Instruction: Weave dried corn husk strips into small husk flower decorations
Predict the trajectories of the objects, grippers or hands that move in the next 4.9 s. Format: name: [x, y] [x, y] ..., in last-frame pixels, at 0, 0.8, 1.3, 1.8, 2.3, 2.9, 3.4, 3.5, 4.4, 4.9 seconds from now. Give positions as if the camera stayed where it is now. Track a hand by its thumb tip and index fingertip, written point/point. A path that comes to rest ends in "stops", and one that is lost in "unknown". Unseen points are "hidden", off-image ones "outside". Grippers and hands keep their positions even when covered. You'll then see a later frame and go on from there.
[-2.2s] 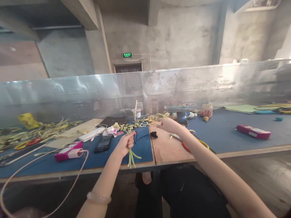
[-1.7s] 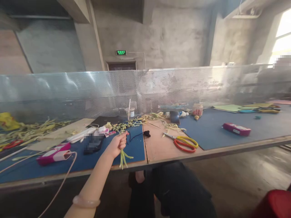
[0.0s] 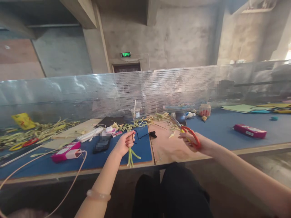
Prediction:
bundle of corn husk strips: [130, 151] [131, 151] [131, 150] [131, 150] [132, 150] [132, 149] [136, 130] [137, 131] [138, 133] [138, 134]
red and yellow scissors: [188, 136] [153, 150] [152, 147] [153, 149] [154, 149] [154, 150] [155, 133] [155, 134] [157, 139] [157, 140]
left hand: [134, 132]/[134, 135] [134, 133]/[133, 138] [135, 133]/[135, 135] [135, 133]/[133, 135] [138, 134]/[136, 137] [139, 134]/[137, 139] [143, 121]/[142, 124] [145, 121]/[143, 124] [147, 124]/[144, 126] [147, 124]/[144, 126]
right hand: [180, 134]/[183, 139] [149, 142]/[149, 157] [149, 140]/[149, 154] [150, 141]/[150, 155] [151, 141]/[150, 155] [152, 140]/[151, 155] [153, 129]/[151, 139] [154, 129]/[152, 140] [155, 132]/[154, 143] [155, 132]/[154, 143]

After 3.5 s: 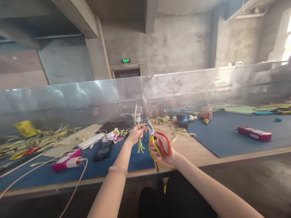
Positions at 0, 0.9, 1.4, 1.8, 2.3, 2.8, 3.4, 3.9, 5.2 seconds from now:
bundle of corn husk strips: [139, 137] [140, 139] [140, 140] [141, 140] [141, 142] [140, 140] [139, 138] [142, 139] [144, 141]
red and yellow scissors: [157, 141] [160, 146] [160, 146] [160, 146] [161, 143] [172, 140] [180, 142] stops
short piece of black string: hidden hidden hidden hidden [148, 139] [148, 137] [143, 135] [150, 132] [148, 139]
left hand: [147, 127]/[145, 130] [148, 129]/[146, 131] [149, 130]/[146, 132] [149, 130]/[147, 133] [150, 131]/[147, 134] [147, 129]/[146, 131] [141, 125]/[141, 126] [141, 124]/[144, 125] [150, 127]/[148, 132]
right hand: [156, 135]/[155, 146] [157, 138]/[157, 150] [157, 138]/[157, 149] [157, 138]/[157, 150] [158, 137]/[158, 147] [168, 139]/[172, 139] [140, 131]/[141, 132] [155, 124]/[153, 127] [150, 132]/[149, 134]

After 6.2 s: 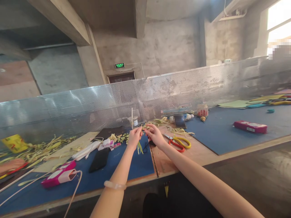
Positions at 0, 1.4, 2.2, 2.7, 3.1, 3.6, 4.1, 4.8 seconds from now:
left hand: [142, 128]/[142, 135] [143, 127]/[141, 133] [150, 133]/[148, 135] [149, 132]/[149, 134] [147, 130]/[147, 133] [146, 131]/[146, 136] unknown
right hand: [145, 131]/[146, 127] [145, 133]/[144, 133] [148, 130]/[148, 127] [149, 130]/[148, 131] [148, 129]/[148, 130] [147, 133]/[149, 135] [149, 134]/[151, 135] [149, 133]/[150, 130]

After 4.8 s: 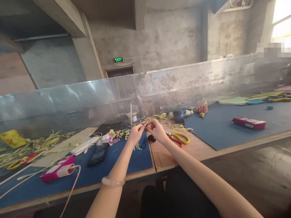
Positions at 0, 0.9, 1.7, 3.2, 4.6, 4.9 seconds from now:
short piece of black string: [144, 140] [144, 142] [148, 134] [146, 136] [145, 141] [146, 141]
left hand: [146, 125]/[146, 132] [146, 129]/[144, 125] [147, 131]/[148, 133] [146, 132]/[147, 131] stops
right hand: [148, 128]/[148, 126] [148, 127]/[152, 121] [150, 127]/[150, 123] [147, 128]/[150, 120] [148, 129]/[148, 118] [148, 129]/[148, 118]

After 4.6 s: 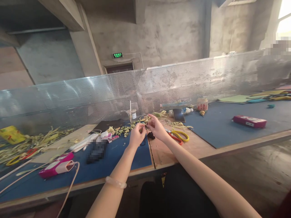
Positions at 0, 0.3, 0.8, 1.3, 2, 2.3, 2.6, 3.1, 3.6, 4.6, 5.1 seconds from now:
bundle of corn husk strips: hidden hidden hidden hidden hidden hidden hidden hidden hidden [147, 143] [150, 123]
short piece of black string: [145, 138] [145, 138] [145, 139] [145, 139] [144, 139] [145, 138] [144, 138] [144, 137] [142, 137] [152, 141] [153, 140]
left hand: [145, 128]/[145, 127] [145, 128]/[145, 127] [144, 127]/[145, 127] [146, 127]/[146, 129] [143, 126]/[144, 128] [142, 126]/[142, 127] [140, 126]/[141, 126] [134, 123]/[136, 125] [130, 122]/[132, 124] [147, 119]/[147, 122] [145, 118]/[146, 119]
right hand: [148, 127]/[148, 115] [147, 127]/[148, 116] [147, 127]/[147, 116] [147, 126]/[147, 116] [149, 125]/[148, 117] [150, 128]/[145, 122] [148, 130]/[144, 125] [148, 129]/[145, 123] [146, 127]/[147, 120] [152, 124]/[145, 121] [155, 126]/[153, 120]

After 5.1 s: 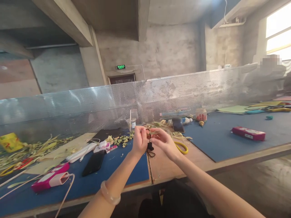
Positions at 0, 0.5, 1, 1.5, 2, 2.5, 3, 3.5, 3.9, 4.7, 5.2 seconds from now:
bundle of corn husk strips: [148, 134] [153, 149] [158, 159] [160, 162] [162, 165] [163, 167] [161, 160] [160, 156] stops
short piece of black string: [151, 151] [152, 156] [157, 169] [161, 168] [163, 171] [166, 172] [165, 165] [161, 157] stops
left hand: [144, 129]/[145, 130] [149, 149]/[154, 146] [161, 173]/[158, 174] [158, 166]/[160, 172] [160, 171]/[159, 176] [166, 171]/[165, 176] [165, 170]/[163, 168] [161, 155]/[161, 157] [162, 155]/[160, 156] [162, 156]/[163, 156] [161, 154]/[163, 156]
right hand: [153, 138]/[151, 131] [159, 157]/[157, 157] [164, 169]/[163, 171] [168, 167]/[166, 170] [170, 170]/[169, 174] [171, 172]/[169, 178] [171, 169]/[164, 163] [166, 157]/[162, 151] [164, 158]/[163, 150] [166, 158]/[162, 145] [164, 156]/[160, 149]

